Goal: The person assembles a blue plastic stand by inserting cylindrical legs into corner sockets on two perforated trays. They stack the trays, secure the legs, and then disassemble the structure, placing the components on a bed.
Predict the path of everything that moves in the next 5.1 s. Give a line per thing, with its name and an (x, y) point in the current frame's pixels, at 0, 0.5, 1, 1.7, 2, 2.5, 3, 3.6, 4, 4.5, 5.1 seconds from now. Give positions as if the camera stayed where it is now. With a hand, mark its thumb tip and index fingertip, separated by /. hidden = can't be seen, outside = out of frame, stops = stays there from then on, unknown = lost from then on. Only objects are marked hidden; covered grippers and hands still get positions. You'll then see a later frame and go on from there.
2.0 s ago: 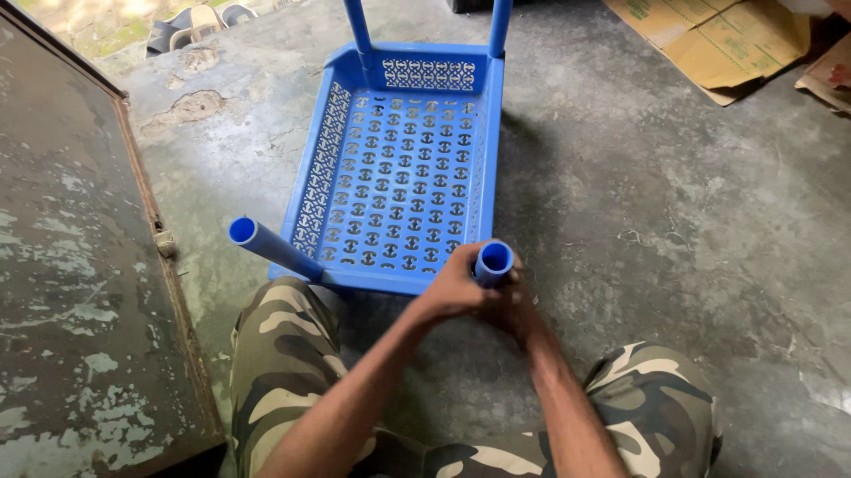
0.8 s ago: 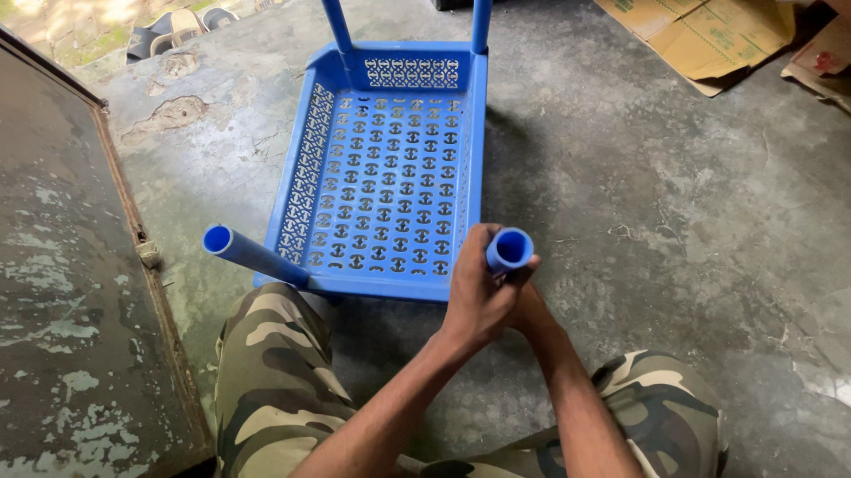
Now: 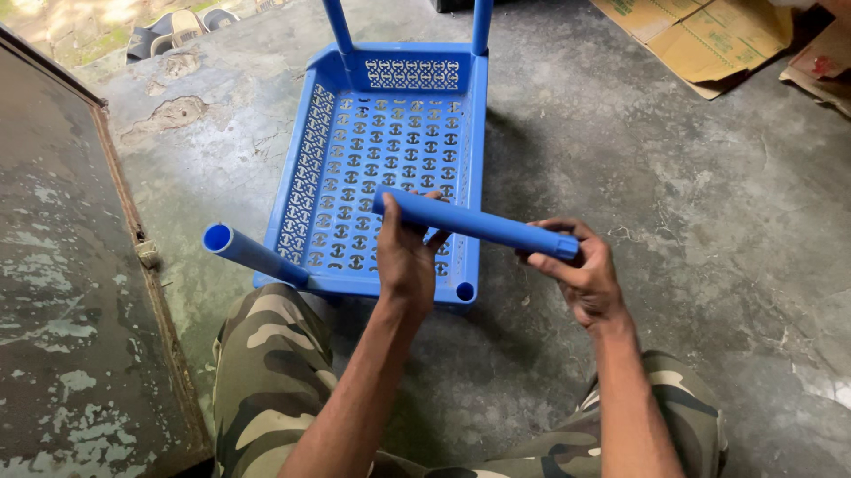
blue perforated plastic tray: (383, 177) (383, 177) (383, 177) (400, 173) (451, 165) stops
blue plastic tube leg: (476, 224) (491, 226) (497, 237) (466, 283) (502, 282) (489, 289) (490, 291) stops
blue plastic tube leg: (257, 259) (257, 259) (257, 259) (291, 259) (410, 268) (418, 268) stops
blue plastic tube leg: (336, 23) (336, 23) (336, 23) (336, 23) (351, 38) (351, 54) stops
left hand: (387, 202)/(417, 196) (396, 211)/(408, 219) (406, 250)/(408, 275) (313, 235)/(300, 239) (448, 282)/(433, 278) (449, 291)/(434, 285) (451, 259)/(440, 273) (452, 286)/(437, 285) (464, 272)/(442, 274) (454, 282)/(438, 282) (446, 281)/(429, 253)
right hand: (534, 260)/(541, 228) (569, 236)/(567, 213) (470, 224)/(474, 228) (455, 292)/(440, 266) (471, 297)/(479, 261) (447, 291)/(458, 269) (449, 287)/(462, 264) (450, 299)/(458, 277) stops

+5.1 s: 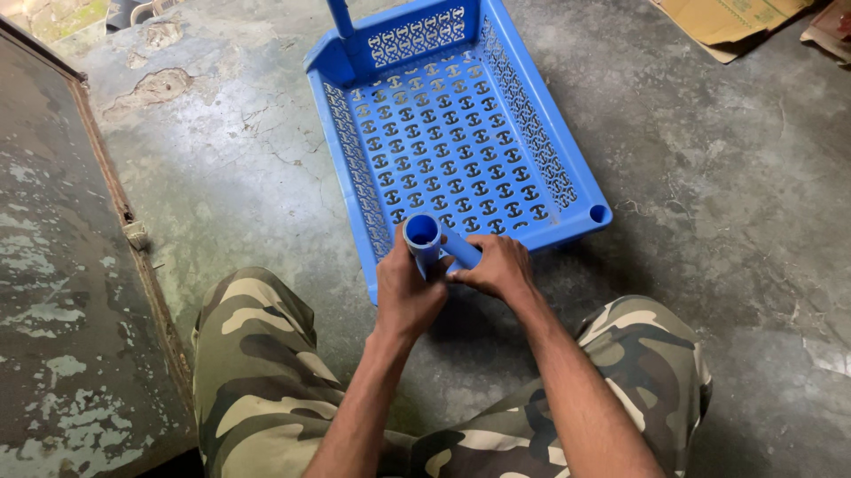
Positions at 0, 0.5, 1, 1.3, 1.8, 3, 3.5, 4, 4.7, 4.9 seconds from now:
blue perforated plastic tray: (448, 143) (448, 141) (448, 141) (448, 141) (448, 141) (464, 159) (515, 180) (524, 183) (575, 171) (577, 170)
blue plastic tube leg: (489, 274) (490, 245) (538, 230) (559, 224) (539, 226) (520, 243) (521, 243) (502, 262) (494, 258) (495, 269)
blue plastic tube leg: (424, 244) (399, 207) (454, 224) (474, 212) (494, 221) (495, 244) (497, 242) (480, 260) (471, 262) (474, 276)
blue plastic tube leg: (340, 17) (340, 17) (340, 17) (340, 17) (340, 17) (316, 25) (331, 121) (339, 156) (445, 236) (450, 232)
blue plastic tube leg: hidden hidden hidden hidden hidden outside (419, 10) (404, 13) (362, 70) (362, 70)
left hand: (447, 259)/(428, 230) (396, 192)/(381, 187) (419, 229)/(424, 217) (405, 235)/(408, 220) (421, 245)/(428, 270) (429, 264)/(412, 284) (379, 198)/(326, 204) (378, 239)/(331, 229) (447, 254)/(412, 200) (474, 267)/(472, 249)
right hand: (451, 277)/(461, 250) (457, 251)/(462, 241) (529, 215)/(521, 193) (561, 195)/(544, 185) (535, 204)/(521, 187) (484, 228)/(500, 225) (493, 226)/(502, 232) (472, 241)/(494, 247) (462, 244)/(465, 244) (458, 249)/(459, 236)

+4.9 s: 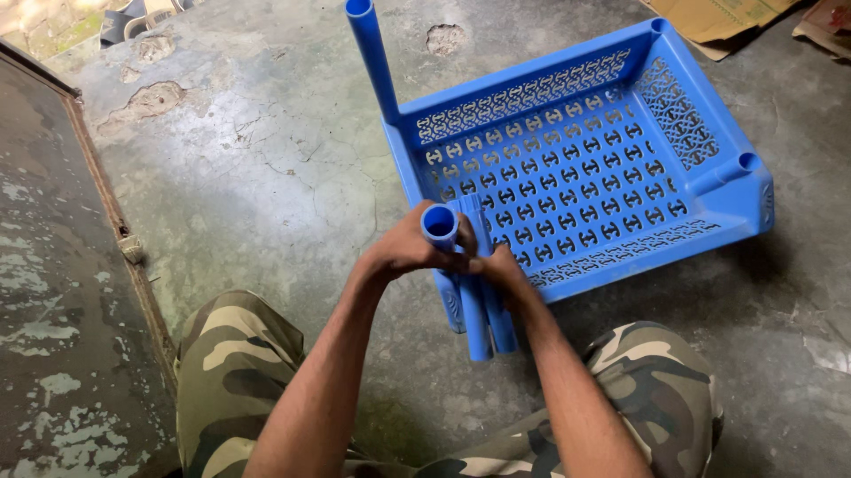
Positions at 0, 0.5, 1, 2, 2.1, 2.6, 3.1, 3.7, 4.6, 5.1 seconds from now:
blue perforated plastic tray: (569, 173) (565, 174) (553, 169) (549, 170) stops
blue plastic tube leg: (491, 274) (489, 287) (490, 289) (489, 291) (489, 291) (486, 291) (487, 291) (486, 291) (495, 260) (522, 247)
blue plastic tube leg: (469, 281) (468, 294) (470, 296) (469, 301) (469, 300) (466, 299) (467, 298) (466, 299) (470, 258) (486, 243)
blue plastic tube leg: (443, 239) (436, 244) (436, 247) (429, 255) (435, 252) (427, 258) (426, 258) (426, 265) (376, 239) (419, 247)
left hand: (467, 273)/(464, 256) (464, 245)/(452, 247) (459, 219)/(451, 245) (447, 300)/(439, 281) (451, 288)/(445, 271) (462, 234)/(441, 250) (463, 268)/(441, 263) (455, 281)/(443, 240) (373, 228)/(362, 228) (389, 248)/(403, 240)
right hand: (452, 255)/(454, 241) (447, 268)/(452, 266) (452, 271)/(457, 264) (452, 275)/(457, 273) (452, 276)/(456, 275) (453, 277)/(457, 279) (452, 279)/(454, 275) (454, 277)/(458, 282) (473, 238)/(462, 243) (519, 221)/(495, 210)

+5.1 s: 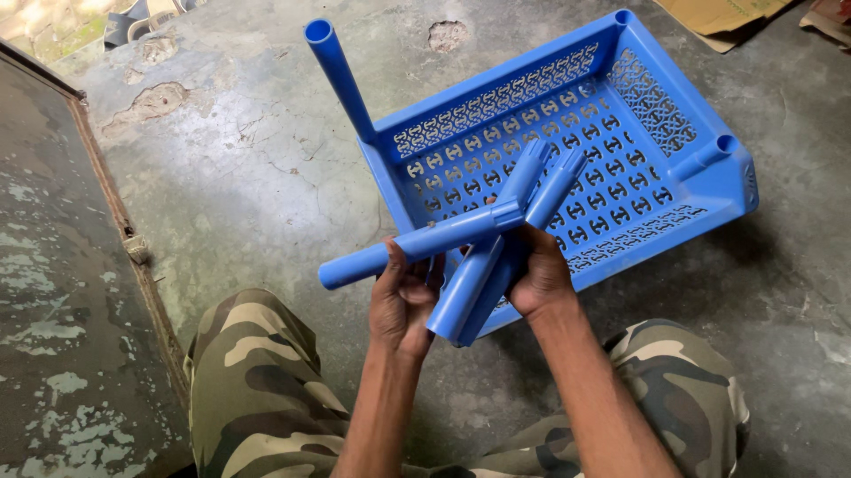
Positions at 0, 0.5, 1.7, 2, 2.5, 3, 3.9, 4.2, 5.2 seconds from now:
blue perforated plastic tray: (547, 169) (547, 169) (547, 169) (547, 166) (521, 159) (518, 151) (514, 148) (512, 148) (506, 149)
blue plastic tube leg: (524, 244) (530, 239) (528, 234) (524, 240) (523, 245) (509, 259) stops
blue plastic tube leg: (488, 240) (497, 226) (493, 234) (488, 247) (488, 245) (486, 257) stops
blue plastic tube leg: (422, 246) (470, 268) (509, 222) (504, 240) (504, 238) (494, 254) (488, 249) stops
blue plastic tube leg: (343, 82) (343, 82) (343, 82) (343, 82) (324, 197) (383, 255) (376, 242) (381, 243) (384, 252)
left hand: (391, 246)/(405, 238) (493, 284)/(473, 255) (441, 236)/(432, 221) (421, 205)/(406, 220) (454, 250)/(464, 251) (432, 289)/(397, 252) (406, 249)/(391, 245) (409, 247)/(396, 240) (407, 280)/(396, 262)
right hand: (521, 218)/(497, 208) (570, 190)/(506, 197) (500, 210)/(487, 208) (491, 225)/(484, 221) (486, 225)/(487, 225) (475, 240)/(479, 245) (471, 238)/(474, 248) stops

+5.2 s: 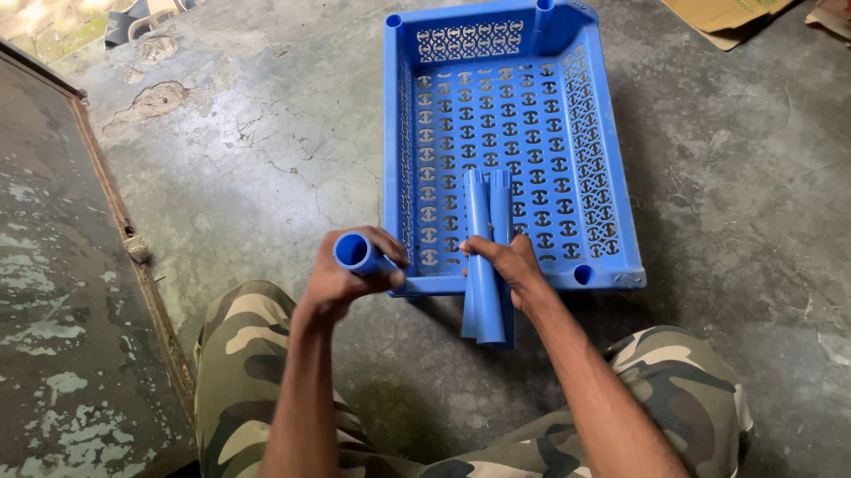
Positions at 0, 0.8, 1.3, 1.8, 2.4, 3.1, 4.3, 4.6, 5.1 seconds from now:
blue plastic tube leg: (503, 259) (500, 259) (500, 259) (501, 258) (500, 256) (526, 224) (541, 226) (558, 234) (621, 225)
blue plastic tube leg: (477, 259) (477, 259) (476, 259) (476, 258) (476, 256) (496, 224) (510, 228) (525, 234) (575, 227)
blue plastic tube leg: (481, 256) (481, 257) (480, 255) (481, 254) (481, 254) (518, 221) (527, 224) (545, 228) (604, 220)
blue plastic tube leg: (371, 262) (370, 268) (358, 265) (369, 265) (343, 231) (473, 215) (507, 209) (529, 213) (666, 141)
left hand: (403, 283)/(392, 264) (400, 298)/(395, 270) (378, 233)/(377, 259) (384, 288)/(393, 261) (331, 226)/(264, 214) (445, 264)/(410, 245) (515, 278)/(474, 204) (531, 287)/(493, 204) (587, 301)/(525, 180)
right hand: (466, 246)/(469, 254) (464, 245)/(467, 254) (463, 244)/(466, 252) (465, 243)/(466, 250) (464, 241)/(465, 248) (530, 192)/(496, 181) (519, 204)/(497, 201) (541, 205)/(520, 200) (593, 173)/(555, 170)

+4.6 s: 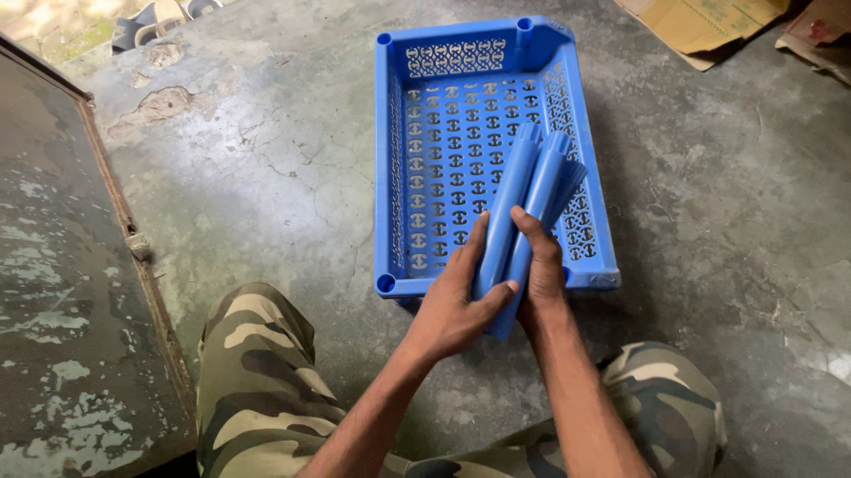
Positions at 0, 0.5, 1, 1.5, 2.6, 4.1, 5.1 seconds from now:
blue plastic tube leg: (539, 239) (588, 229) outside hidden hidden hidden outside
blue plastic tube leg: (508, 239) (548, 231) (847, 167) hidden hidden hidden outside
blue plastic tube leg: (527, 234) (573, 224) outside hidden hidden hidden outside
blue plastic tube leg: (504, 216) (536, 196) (830, 46) hidden hidden hidden outside
left hand: (512, 287)/(478, 210) (554, 296)/(504, 187) outside/(704, 40) unknown
right hand: (523, 211)/(506, 207) (563, 182)/(533, 180) outside/(729, 52) unknown

